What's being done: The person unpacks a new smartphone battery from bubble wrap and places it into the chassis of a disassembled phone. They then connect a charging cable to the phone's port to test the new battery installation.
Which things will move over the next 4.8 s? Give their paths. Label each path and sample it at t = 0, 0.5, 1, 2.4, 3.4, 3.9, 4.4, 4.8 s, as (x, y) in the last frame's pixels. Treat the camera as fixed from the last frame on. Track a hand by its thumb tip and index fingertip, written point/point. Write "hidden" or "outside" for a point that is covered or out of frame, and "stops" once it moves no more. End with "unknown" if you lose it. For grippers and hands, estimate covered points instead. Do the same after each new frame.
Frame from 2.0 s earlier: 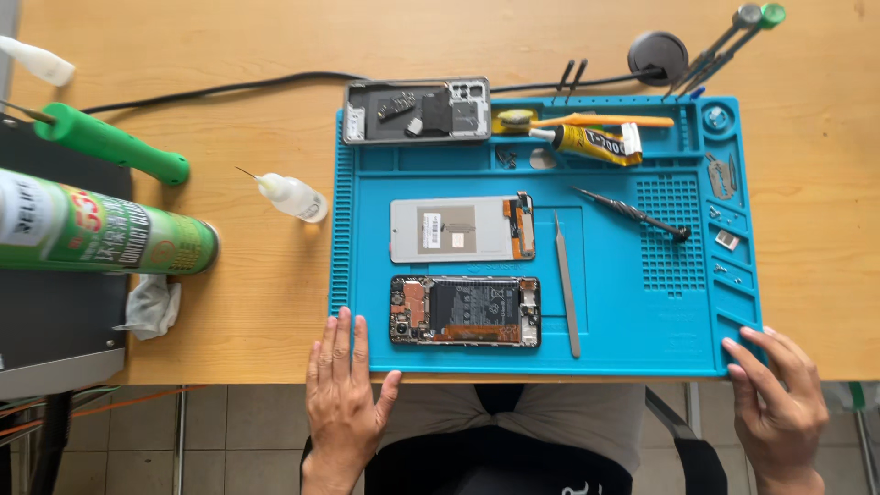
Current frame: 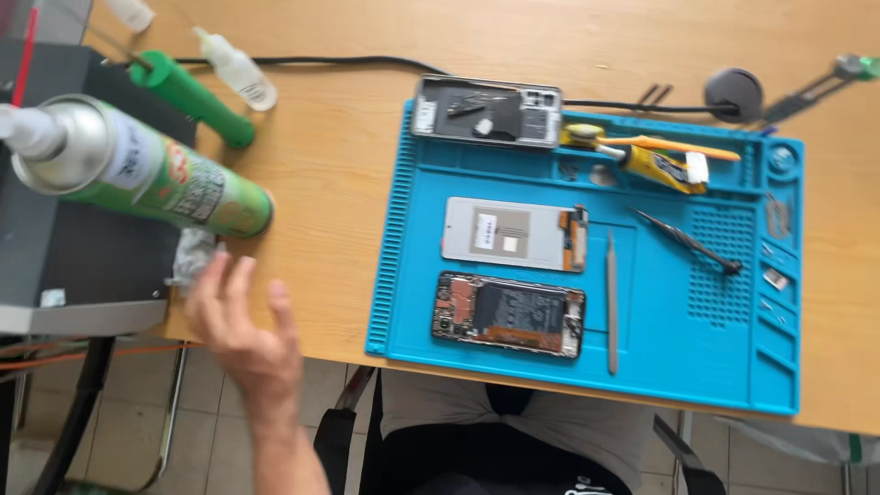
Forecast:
phone display panel with black printed front and silver back: (514, 234) (514, 234) (514, 234) (523, 234) (527, 234) (548, 245) (542, 222) (546, 230)
left hand: (288, 293)/(262, 268) (514, 360)/(538, 297) (506, 285)/(508, 206) (502, 268)/(508, 197) (497, 236)/(504, 213) (517, 261)/(526, 242) (515, 265)/(526, 222) (514, 269)/(531, 224)

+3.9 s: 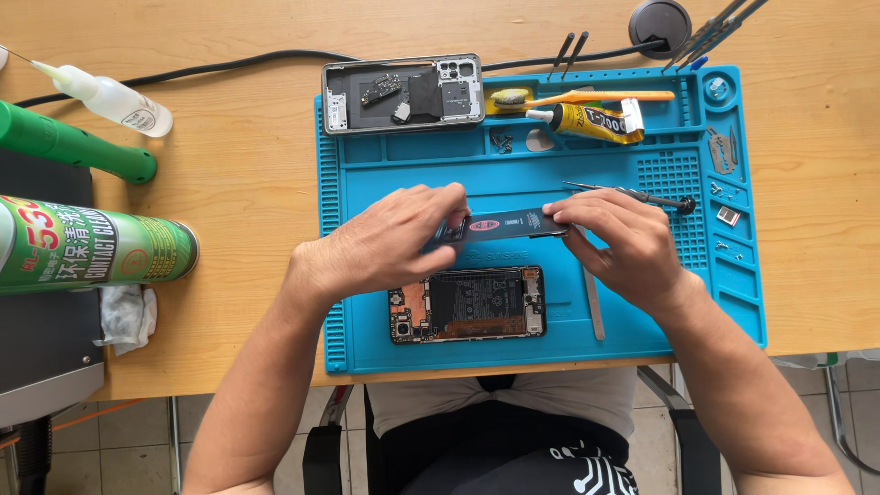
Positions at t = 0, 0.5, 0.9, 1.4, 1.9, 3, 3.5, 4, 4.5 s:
phone display panel with black printed front and silver back: (492, 226) (482, 201) (488, 208) (498, 239) (497, 244) (484, 240) (484, 242) stops
left hand: (456, 253)/(463, 231) (454, 257)/(459, 209) (457, 260)/(464, 210) (468, 283)/(478, 233) (467, 287)/(481, 238) (453, 285)/(470, 233) (449, 288)/(467, 235) stops
right hand: (554, 231)/(547, 228) (577, 248)/(580, 222) (522, 309)/(519, 282) (493, 362)/(507, 305) (551, 328)/(552, 312) (556, 313)/(543, 290) (561, 309)/(542, 292) (564, 304)/(541, 290) (562, 301)/(540, 289)

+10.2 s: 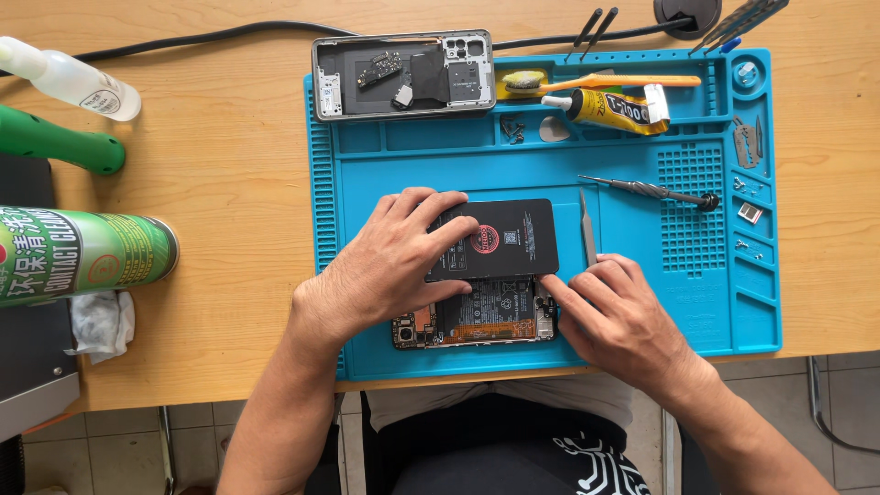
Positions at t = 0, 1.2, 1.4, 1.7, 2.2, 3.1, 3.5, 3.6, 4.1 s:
left hand: (467, 298)/(477, 235) (470, 298)/(479, 233) (469, 297)/(479, 234) (466, 297)/(477, 232) (464, 297)/(475, 233) (466, 292)/(476, 232) (463, 290)/(468, 234) (444, 280)/(448, 249) (416, 314)/(432, 297)
right hand: (569, 302)/(547, 285) (573, 300)/(552, 284) (570, 298)/(551, 283) (572, 291)/(549, 281) (568, 294)/(547, 282) (602, 301)/(586, 285) (606, 291)/(594, 275) (611, 287)/(601, 271) (575, 301)/(557, 289)

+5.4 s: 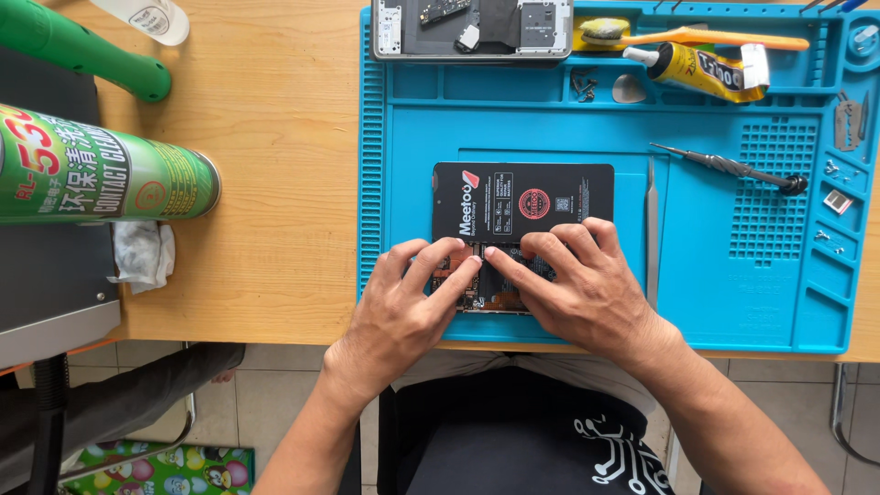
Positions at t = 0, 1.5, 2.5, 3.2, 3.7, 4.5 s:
metal tweezers: (652, 242) (678, 236) (681, 248) stops
left hand: (455, 279)/(478, 267) (475, 326)/(480, 312) (454, 314)/(477, 294) (460, 320)/(480, 297) (451, 321)/(469, 293) (462, 321)/(478, 295)
right hand: (514, 273)/(495, 259) (650, 296)/(659, 273) (504, 320)/(490, 303) (522, 356)/(503, 334) (492, 352)/(487, 305) (509, 359)/(499, 326)

